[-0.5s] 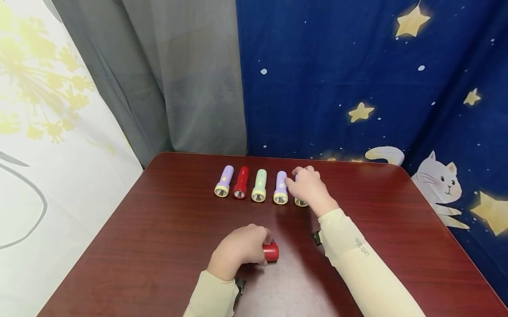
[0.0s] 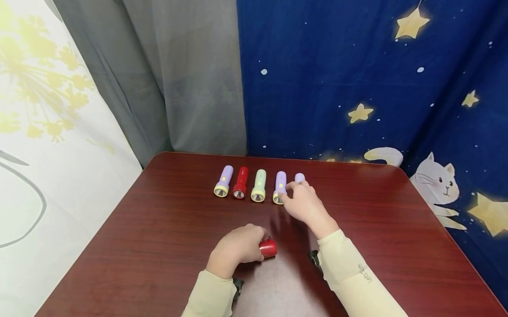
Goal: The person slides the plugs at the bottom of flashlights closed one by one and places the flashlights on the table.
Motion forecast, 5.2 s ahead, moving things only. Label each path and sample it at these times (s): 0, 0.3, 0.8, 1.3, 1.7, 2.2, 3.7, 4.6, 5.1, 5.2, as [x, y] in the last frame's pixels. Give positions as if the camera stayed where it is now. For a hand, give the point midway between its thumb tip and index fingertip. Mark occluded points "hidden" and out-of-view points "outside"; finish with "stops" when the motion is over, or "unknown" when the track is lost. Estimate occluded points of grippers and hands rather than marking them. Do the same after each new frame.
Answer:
red flashlight: [261, 250] [264, 244] [262, 220] [262, 216] [262, 215] [261, 214] [263, 220] [265, 225] stops
left hand: [259, 255] [259, 247] [263, 217] [264, 211] [264, 211] [260, 206] [262, 204] [266, 206] stops
right hand: [280, 191] [275, 200] [267, 205] [265, 202] [264, 202] [263, 199] [261, 203] [263, 206] stops

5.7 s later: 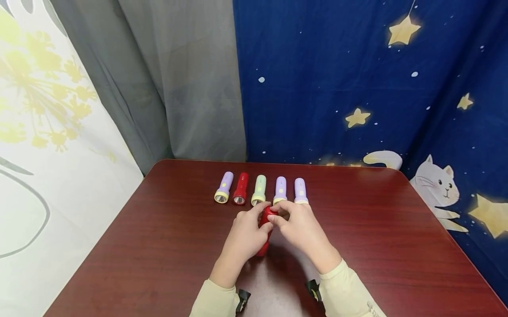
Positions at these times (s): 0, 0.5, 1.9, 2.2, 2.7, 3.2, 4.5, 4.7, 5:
red flashlight: [266, 232] [266, 232] [264, 232] [264, 232] [262, 230] [270, 223] [307, 192] [312, 190] [319, 188]
left hand: [267, 213] [267, 214] [264, 215] [264, 214] [261, 209] [263, 203] [258, 208] stops
right hand: [265, 215] [266, 218] [264, 218] [263, 216] [260, 216] [261, 207] [303, 176] [308, 174] [314, 179]

